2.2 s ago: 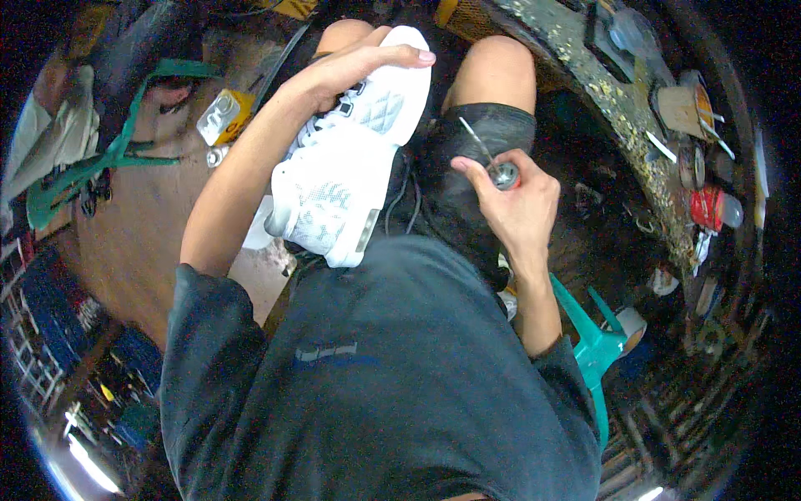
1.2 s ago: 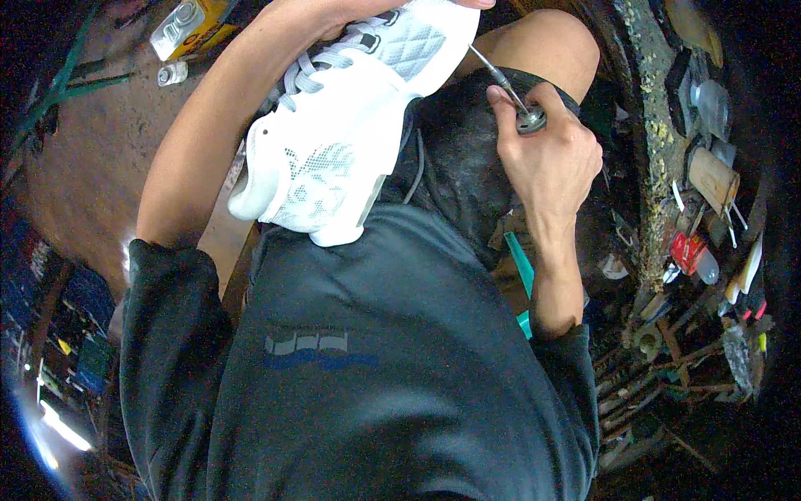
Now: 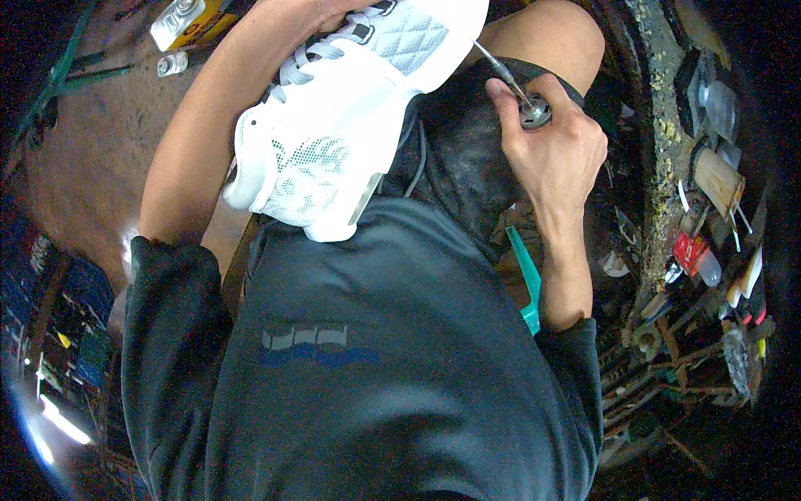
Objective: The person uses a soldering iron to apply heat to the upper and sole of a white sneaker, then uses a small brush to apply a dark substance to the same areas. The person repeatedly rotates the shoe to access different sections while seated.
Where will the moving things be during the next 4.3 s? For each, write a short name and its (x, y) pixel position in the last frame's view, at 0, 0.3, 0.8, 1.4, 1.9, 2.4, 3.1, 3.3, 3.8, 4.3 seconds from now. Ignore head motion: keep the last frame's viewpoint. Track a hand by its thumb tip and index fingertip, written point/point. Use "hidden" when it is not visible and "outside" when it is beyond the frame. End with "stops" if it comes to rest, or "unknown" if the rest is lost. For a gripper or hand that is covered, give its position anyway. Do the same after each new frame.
orange-handled soldering iron: (532, 109) (530, 112) (528, 119) (526, 116) (522, 121) (514, 125) (507, 129) (506, 128) (504, 129) (528, 122)
left hand: outside/(456, 7) outside/(457, 2) outside/(453, 9) outside/(451, 7) outside/(445, 7) outside/(451, 9) outside outside outside outside
right hand: (494, 83)/(530, 99) (492, 86)/(530, 101) (493, 92)/(527, 106) (490, 91)/(526, 102) (486, 97)/(524, 106) (482, 103)/(519, 112) (477, 105)/(515, 116) (477, 105)/(514, 117) (475, 105)/(514, 117) (487, 97)/(525, 106)

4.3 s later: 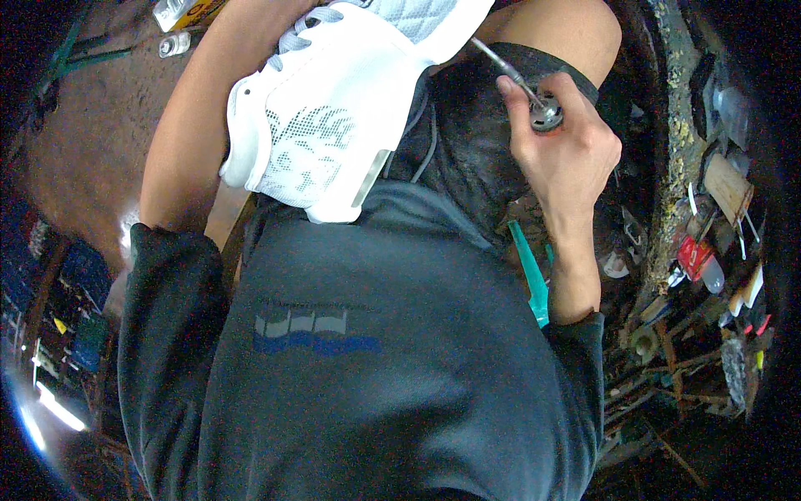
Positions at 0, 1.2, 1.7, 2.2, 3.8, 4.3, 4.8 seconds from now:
white sneaker: (348, 95) (346, 96) (349, 97) (348, 99) (346, 98) (351, 95) (364, 97)
orange-handled soldering iron: (543, 110) (515, 117) (546, 95) (540, 101) (528, 110) (539, 108) (551, 96)
right hand: (501, 81)/(540, 93) (480, 88)/(522, 101) (500, 67)/(540, 83) (495, 73)/(536, 88) (495, 84)/(531, 97) (500, 79)/(538, 95) (511, 67)/(549, 87)

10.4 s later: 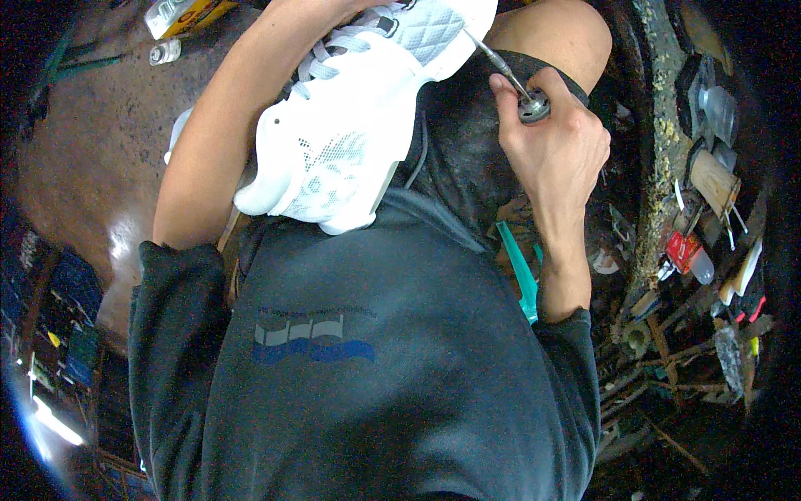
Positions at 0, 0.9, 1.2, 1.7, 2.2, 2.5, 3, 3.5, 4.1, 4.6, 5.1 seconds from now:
white sneaker: (360, 113) (361, 110) (354, 79) (353, 84) stops
orange-handled soldering iron: (532, 104) (517, 117) (536, 123) (504, 111) stops
right hand: (498, 76)/(534, 94) (488, 92)/(524, 106) (496, 89)/(530, 111) (474, 90)/(508, 100) (472, 92)/(507, 103) (470, 89)/(504, 103) (473, 87)/(509, 99) (471, 87)/(507, 100) (469, 80)/(505, 98) (475, 81)/(512, 102) (477, 88)/(511, 100)

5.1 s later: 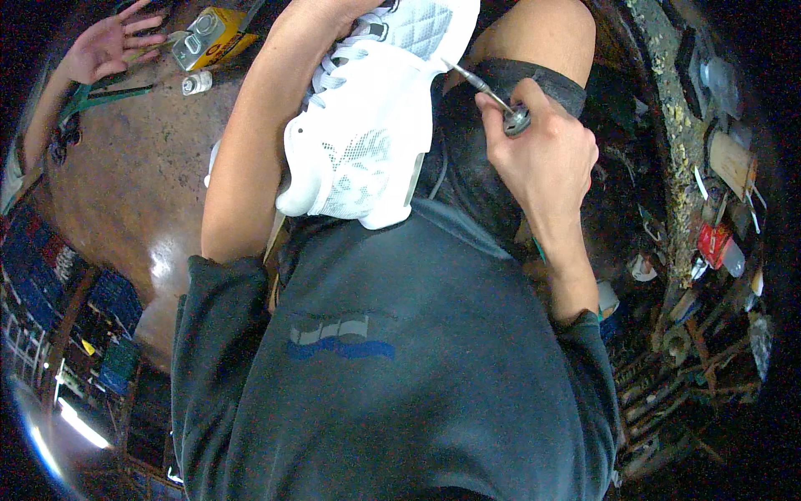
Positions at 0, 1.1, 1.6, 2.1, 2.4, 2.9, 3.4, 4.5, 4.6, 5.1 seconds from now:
white sneaker: (376, 111) (391, 94) (338, 82) (399, 78) (422, 94) (429, 93) (437, 93) stops
orange-handled soldering iron: (514, 118) (514, 121) (583, 126) (598, 124) hidden hidden hidden hidden hidden hidden
right hand: (489, 100)/(522, 108) (485, 98)/(520, 109) (538, 128)/(567, 71) (559, 175)/(621, 42) unknown

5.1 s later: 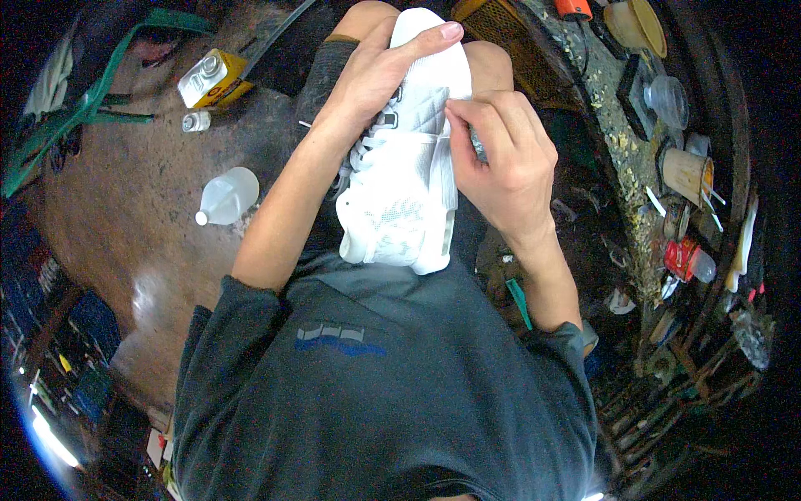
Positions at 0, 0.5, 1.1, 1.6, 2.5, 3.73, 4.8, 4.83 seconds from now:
small brush: hidden hidden hidden hidden (688, 227) (708, 215) (692, 234) (695, 233)
left hand: (458, 31)/(431, 32) (456, 36)/(427, 37) (449, 32)/(433, 34) (419, 24)/(426, 32) (419, 114)/(426, 9) (397, 104)/(410, 29) (408, 105)/(415, 34) (411, 105)/(416, 33)
right hand: (454, 117)/(461, 113) (450, 112)/(463, 98) (460, 102)/(457, 85) (542, 111)/(533, 122) (569, 214)/(587, 222) (726, 232)/(718, 233) (702, 249)/(702, 249) (704, 254)/(703, 254)

